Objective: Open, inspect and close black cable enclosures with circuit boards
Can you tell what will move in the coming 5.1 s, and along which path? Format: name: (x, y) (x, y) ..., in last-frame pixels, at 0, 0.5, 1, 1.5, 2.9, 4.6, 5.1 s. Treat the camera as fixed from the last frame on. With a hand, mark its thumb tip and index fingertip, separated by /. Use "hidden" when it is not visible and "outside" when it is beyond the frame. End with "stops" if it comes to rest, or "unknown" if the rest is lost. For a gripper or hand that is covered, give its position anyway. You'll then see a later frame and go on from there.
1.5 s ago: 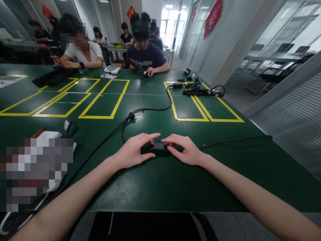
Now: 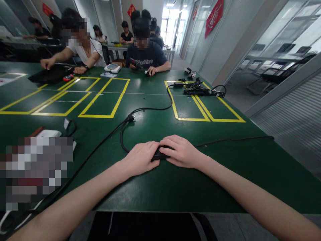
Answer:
right hand: (164, 155)/(159, 153) (163, 160)/(159, 149) (161, 158)/(158, 146) (162, 157)/(159, 145) (166, 154)/(162, 146) unknown

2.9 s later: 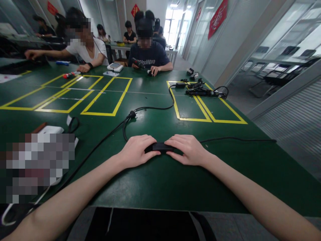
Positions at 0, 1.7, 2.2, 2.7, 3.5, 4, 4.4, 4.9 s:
circuit board with black power cable: (160, 148) hidden hidden (232, 121) hidden hidden (169, 144) (161, 157)
black plastic enclosure lid: (160, 146) hidden hidden (231, 117) hidden hidden hidden hidden
black plastic enclosure base: (160, 151) hidden hidden (229, 121) (224, 119) (203, 133) (184, 145) (158, 163)
left hand: (160, 152)/(155, 148) (159, 156)/(163, 152) (159, 158)/(163, 153) (158, 159)/(162, 153) (158, 160)/(163, 154) (159, 161)/(163, 154) (157, 153)/(163, 148) (152, 161)/(161, 146)

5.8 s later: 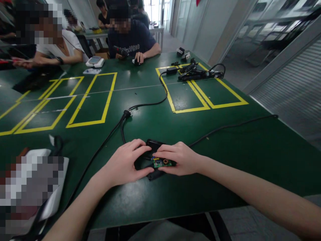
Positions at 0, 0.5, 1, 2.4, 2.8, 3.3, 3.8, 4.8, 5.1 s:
circuit board with black power cable: (162, 163) (158, 151) (157, 151) (157, 148) (158, 156) (156, 152) stops
black plastic enclosure lid: (154, 145) (154, 145) (154, 145) (154, 145) (154, 145) (154, 145) (154, 145) (150, 138) (153, 139)
black plastic enclosure base: (156, 174) (156, 174) (156, 174) (156, 174) (156, 174) (156, 158) stops
left hand: (150, 167)/(151, 152) (144, 152)/(149, 147) (143, 153)/(149, 148) (141, 152)/(145, 151) (143, 158)/(145, 158) (142, 154)/(143, 155) (142, 154)/(144, 155) (144, 148)/(147, 140) (145, 150)/(149, 144)
right hand: (159, 168)/(153, 158) (156, 157)/(153, 143) (158, 155)/(154, 146) (168, 145)/(174, 148) (169, 153)/(171, 154) (167, 149)/(168, 150) (168, 157)/(167, 151) (163, 139)/(158, 132) (163, 142)/(161, 137)

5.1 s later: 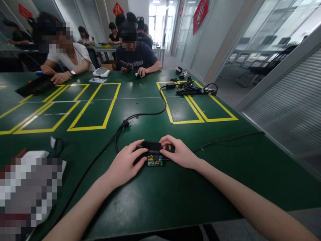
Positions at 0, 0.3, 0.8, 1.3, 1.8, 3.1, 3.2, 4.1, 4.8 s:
black plastic enclosure lid: (152, 146) (154, 148) (153, 149) (154, 156) (155, 159) (155, 162) stops
left hand: (143, 157)/(147, 152) (143, 158)/(145, 155) (144, 158)/(145, 154) (147, 169)/(138, 168) (146, 167)/(143, 164) (152, 168)/(150, 163) (153, 170)/(153, 162) (158, 174)/(151, 164) (157, 170)/(150, 162)
right hand: (161, 151)/(159, 146) (162, 151)/(157, 143) (163, 152)/(157, 147) (164, 156)/(161, 156) (165, 150)/(161, 155) (159, 169)/(155, 162) (159, 170)/(154, 162) (159, 167)/(154, 157) (161, 168)/(153, 158)

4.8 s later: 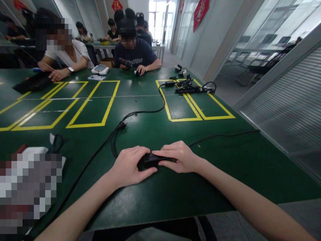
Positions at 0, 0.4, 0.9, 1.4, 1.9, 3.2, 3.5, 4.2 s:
circuit board with black power cable: (152, 161) (152, 160) (205, 105) (220, 115) (218, 117) (224, 115) (211, 126) (164, 164)
black plastic enclosure lid: (152, 158) (152, 158) (205, 103) (220, 113) (216, 115) hidden hidden (155, 143)
black plastic enclosure base: (152, 165) (152, 164) (203, 108) (219, 118) (216, 119) (216, 118) (207, 127) (161, 170)
left hand: (155, 166)/(149, 159) (154, 163)/(147, 162) (153, 165)/(159, 153) (154, 165)/(157, 161) (152, 163)/(155, 159) (151, 163)/(153, 163) (151, 162)/(153, 163) (154, 167)/(156, 157)
right hand: (159, 164)/(151, 154) (156, 169)/(143, 157) (205, 103)/(203, 98) (214, 117)/(218, 111) (215, 118)/(223, 108) (218, 115)/(227, 108) unknown

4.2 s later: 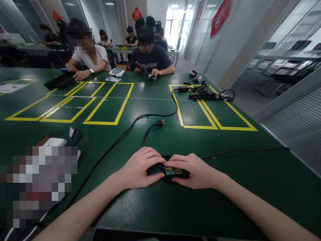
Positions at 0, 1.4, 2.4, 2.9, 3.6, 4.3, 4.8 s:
circuit board with black power cable: (173, 171) (169, 161) (166, 159) (165, 157) (166, 170) (164, 162) (165, 162)
black plastic enclosure base: (171, 180) (171, 180) (166, 172) (166, 173) (166, 173) (165, 166) (166, 166)
left hand: (162, 172)/(166, 162) (155, 162)/(154, 163) (154, 160)/(158, 150) (153, 158)/(153, 157) (152, 168)/(148, 171) (151, 161)/(152, 163) (153, 161)/(155, 164)
right hand: (173, 177)/(163, 165) (174, 165)/(167, 153) (176, 174)/(174, 160) (180, 158)/(184, 159) (182, 169)/(188, 172) (179, 163)/(175, 162) (179, 163)/(174, 163)

